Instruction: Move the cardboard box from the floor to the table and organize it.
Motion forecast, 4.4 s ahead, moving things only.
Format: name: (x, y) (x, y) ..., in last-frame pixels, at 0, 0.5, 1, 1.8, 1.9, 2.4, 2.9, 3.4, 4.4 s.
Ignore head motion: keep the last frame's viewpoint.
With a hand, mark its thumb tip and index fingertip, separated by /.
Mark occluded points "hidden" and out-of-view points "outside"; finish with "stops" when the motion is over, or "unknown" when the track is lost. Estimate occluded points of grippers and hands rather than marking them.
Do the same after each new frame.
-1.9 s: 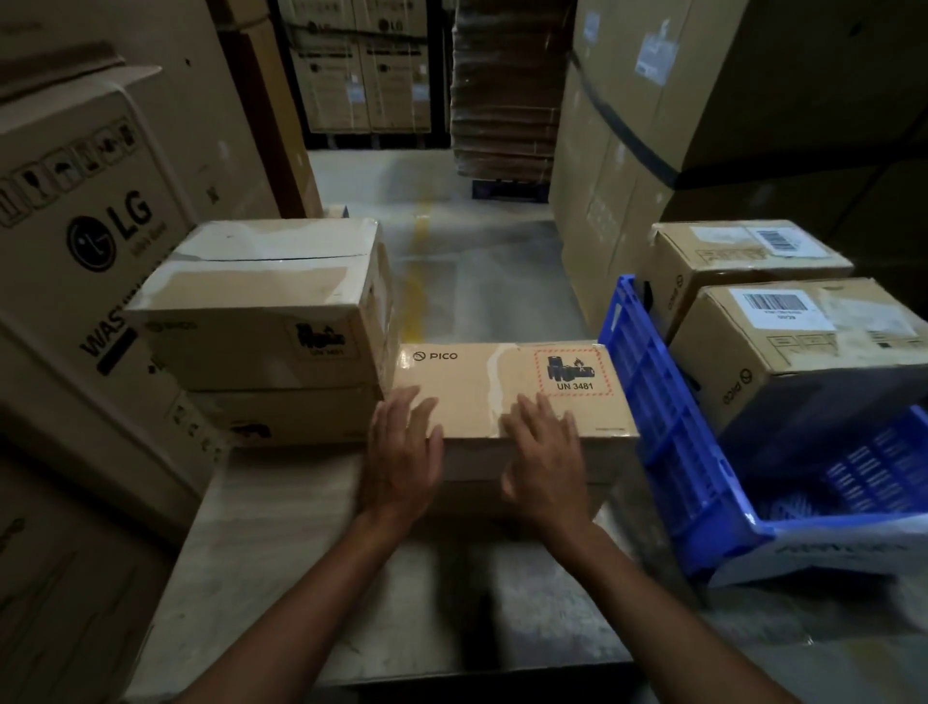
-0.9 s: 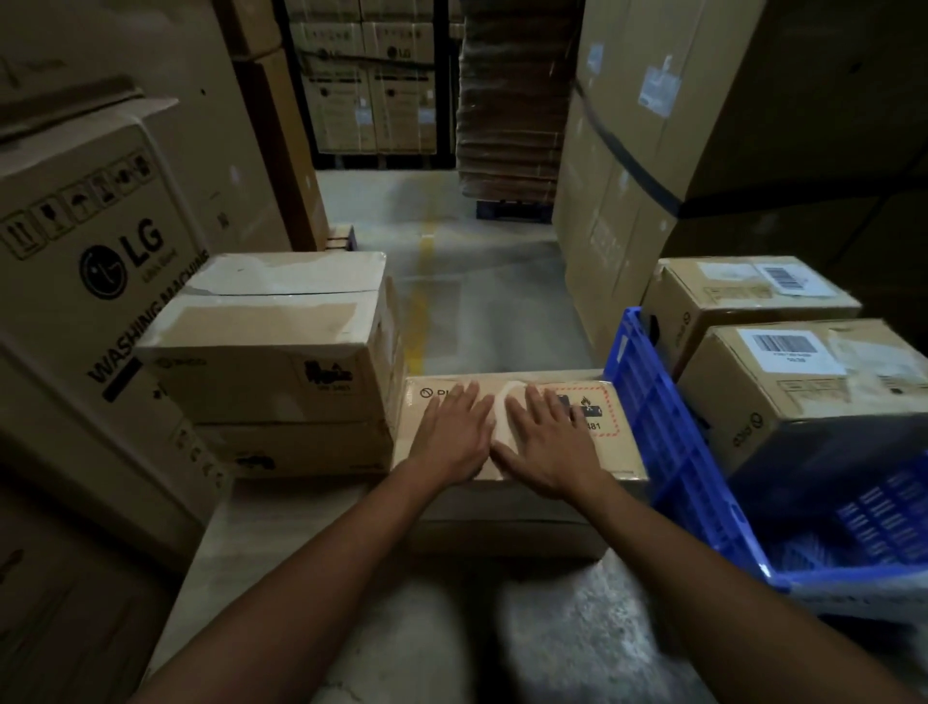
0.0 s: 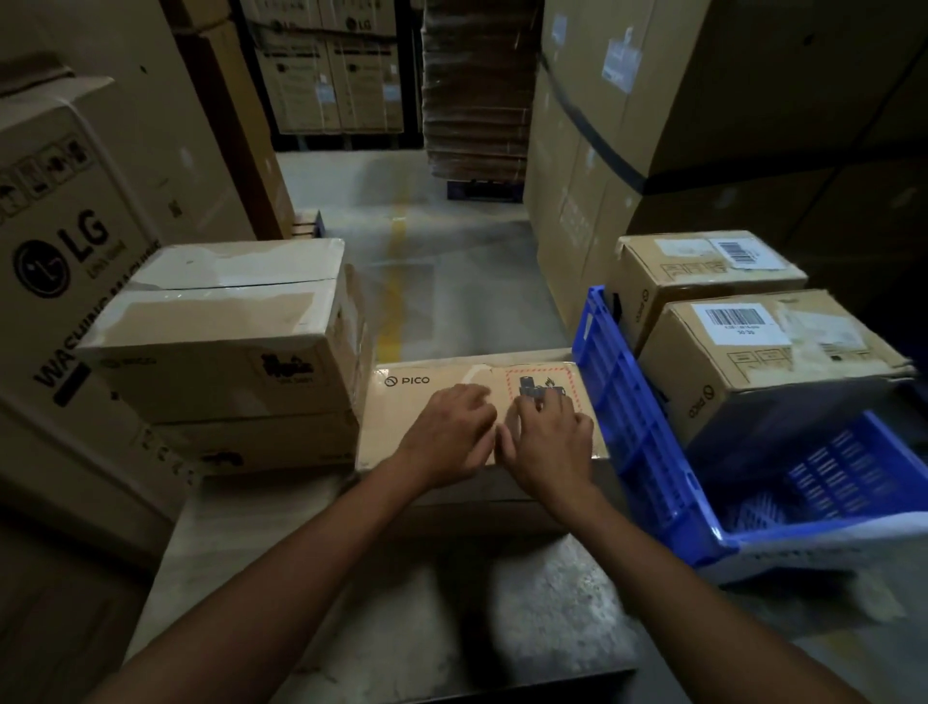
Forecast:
brown PICO cardboard box with clear tape: (478, 435) (478, 435) (506, 420) (443, 490) (458, 477) (489, 426) (486, 423) (486, 423) (492, 435)
left hand: (493, 427)/(488, 419) (469, 404)/(453, 373) (445, 403)/(417, 382) (436, 327)/(442, 357) (429, 336)/(452, 353) (438, 397)/(443, 361) (480, 409)/(477, 401) (484, 371)/(486, 341) (438, 344)/(471, 368)
right hand: (503, 422)/(518, 399) (524, 418)/(549, 385) (575, 360)/(594, 356) (560, 319)/(540, 331) (560, 322)/(546, 325) (541, 405)/(548, 373) (499, 413)/(506, 406) (484, 384)/(495, 367) (562, 369)/(528, 397)

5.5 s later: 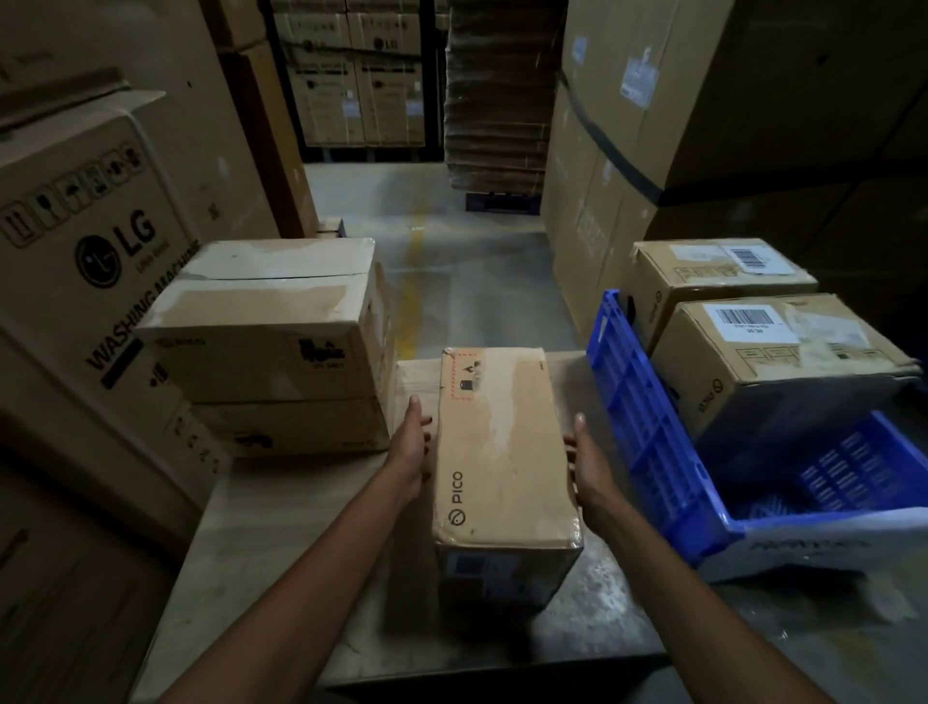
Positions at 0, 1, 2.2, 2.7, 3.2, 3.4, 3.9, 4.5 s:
brown PICO cardboard box with clear tape: (505, 467) (500, 403) (494, 422) (494, 422) (554, 425) (559, 426) (528, 464) (366, 573)
left hand: (415, 396)/(440, 420) (408, 334)/(451, 356) (491, 400)/(487, 381) (478, 362)/(476, 331) (509, 335)/(534, 354) (524, 380)/(510, 368) (473, 432)/(446, 419) (306, 560)/(298, 518)
right hand: (578, 418)/(545, 444) (589, 354)/(548, 372) (500, 400)/(510, 379) (484, 370)/(492, 340) (518, 361)/(565, 326) (557, 380)/(594, 334) (602, 445)/(598, 407) (433, 565)/(474, 515)

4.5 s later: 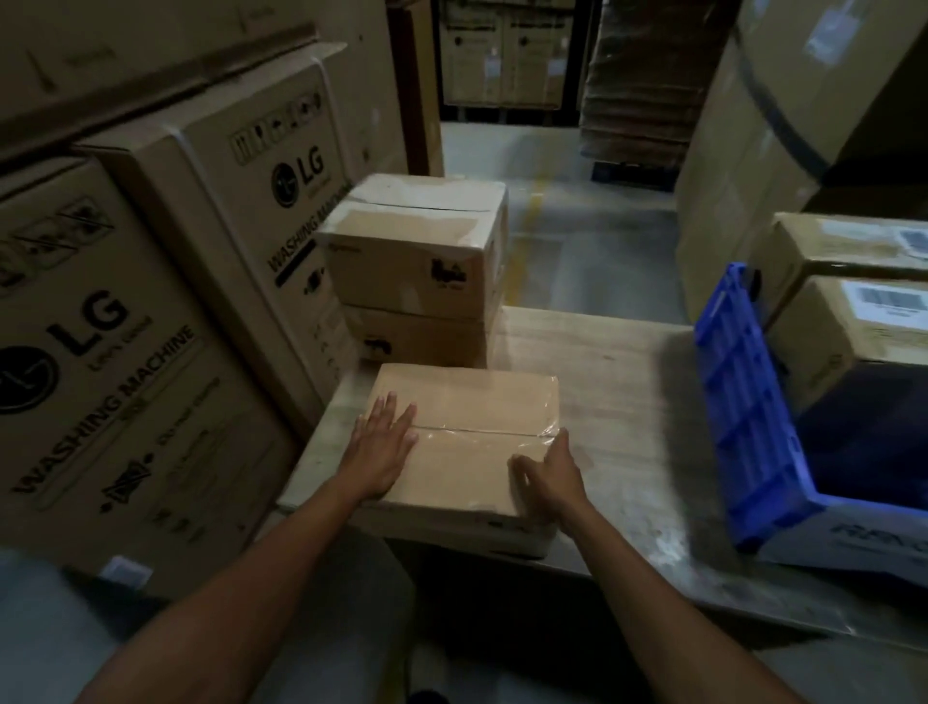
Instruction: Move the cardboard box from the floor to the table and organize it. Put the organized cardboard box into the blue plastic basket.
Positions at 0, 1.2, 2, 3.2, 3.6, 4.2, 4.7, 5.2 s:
brown PICO cardboard box with clear tape: (457, 450) (409, 390) (410, 377) stops
left hand: (413, 430)/(410, 400) (364, 367)/(362, 338) outside outside outside outside outside outside
right hand: (512, 459)/(552, 434) (418, 377)/(453, 357) outside outside outside outside outside unknown

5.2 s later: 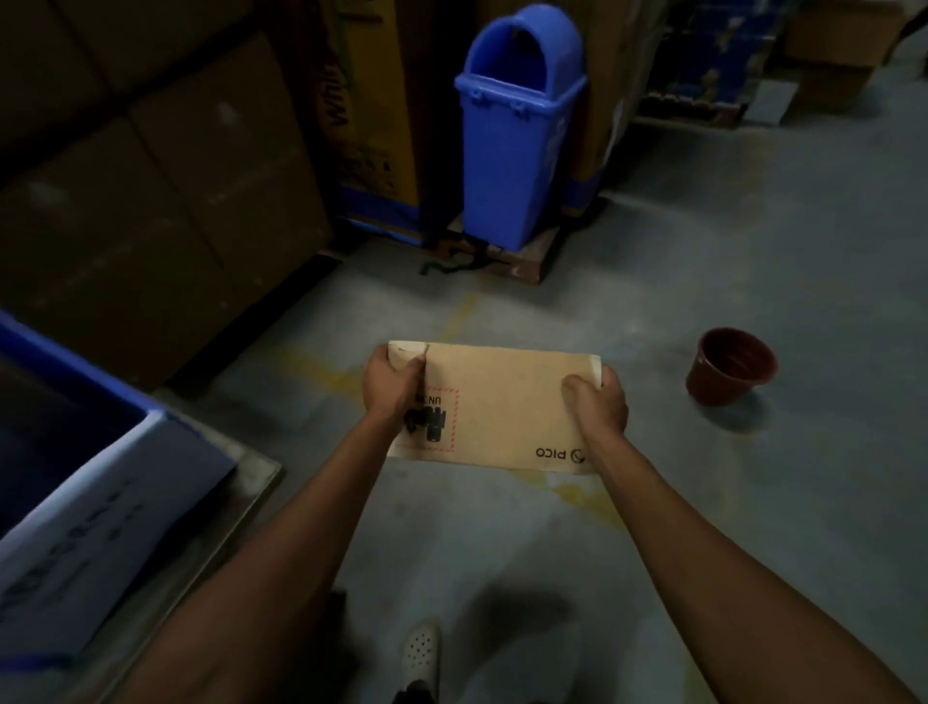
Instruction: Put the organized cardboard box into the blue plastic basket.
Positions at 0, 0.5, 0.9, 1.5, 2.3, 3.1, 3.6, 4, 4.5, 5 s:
PICO cardboard box with whitish tape patches: (494, 406) (314, 550) outside outside outside outside stops
left hand: (422, 354)/(406, 355) (116, 563)/(42, 577) outside outside outside outside outside outside outside outside
right hand: (569, 378)/(584, 368) (388, 456)/(395, 417) outside outside outside outside outside outside outside outside

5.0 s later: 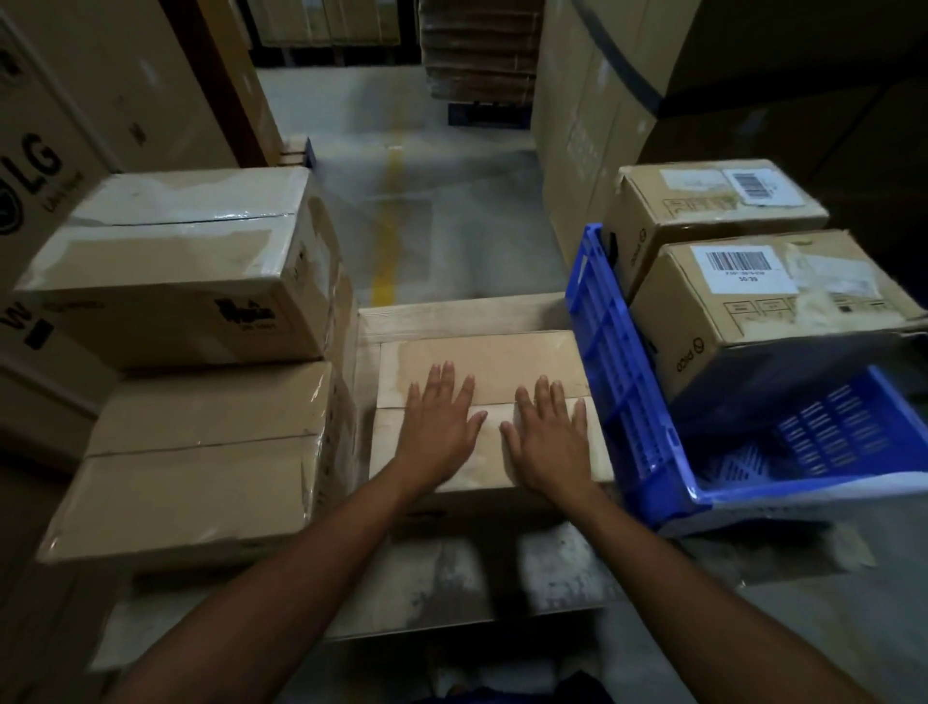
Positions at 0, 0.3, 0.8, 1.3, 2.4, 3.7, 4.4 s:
PICO cardboard box with whitish tape patches: (489, 421) (489, 421) (489, 421) (489, 421) (489, 421) (484, 406) (473, 378)
left hand: (483, 410)/(472, 374) (488, 429)/(481, 401) (489, 460)/(469, 441) (491, 466)/(483, 461) (534, 427)/(523, 372) (399, 305)/(372, 303) (409, 396)/(390, 377)
right hand: (503, 418)/(523, 381) (501, 431)/(518, 399) (506, 446)/(519, 428) (517, 464)/(517, 455) (528, 398)/(554, 367) (555, 300)/(574, 303) (495, 392)/(505, 366)

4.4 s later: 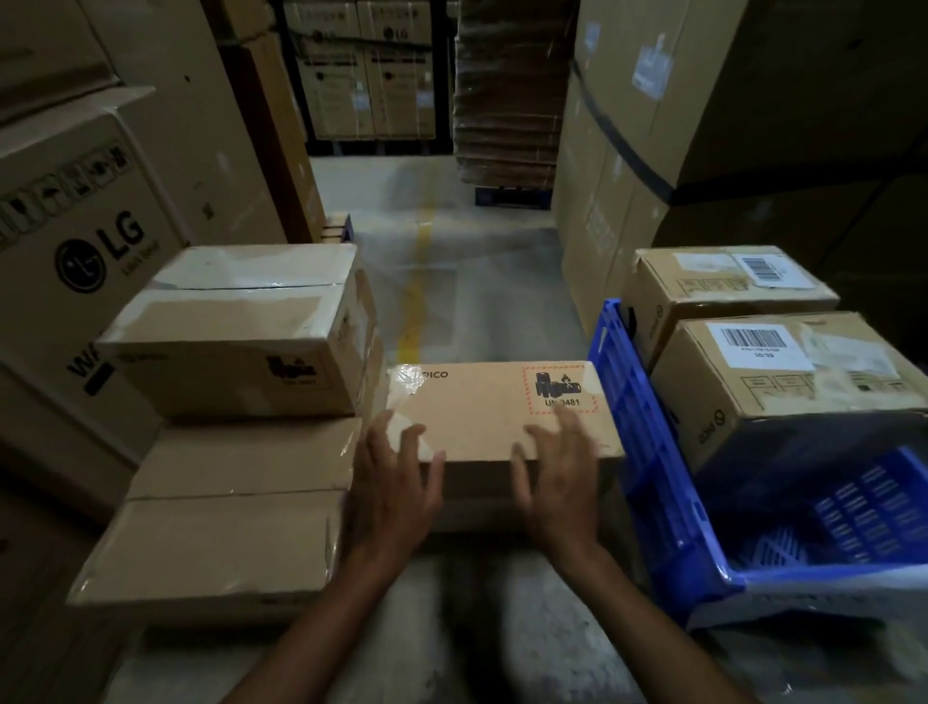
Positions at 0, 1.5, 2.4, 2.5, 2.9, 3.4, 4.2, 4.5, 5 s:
left hand: (436, 453)/(418, 434) (480, 395)/(469, 368) (495, 438)/(491, 427) (493, 443)/(491, 432) (523, 450)/(528, 442) (541, 427)/(538, 413) (445, 380)/(414, 365) (429, 365)/(418, 368) (414, 478)/(403, 483)
right hand: (518, 453)/(528, 428) (473, 417)/(493, 376) (516, 427)/(525, 426) (520, 434)/(529, 435) (543, 434)/(564, 414) (552, 416)/(566, 394) (566, 387)/(590, 373) (594, 376)/(608, 385) (554, 468)/(589, 461)

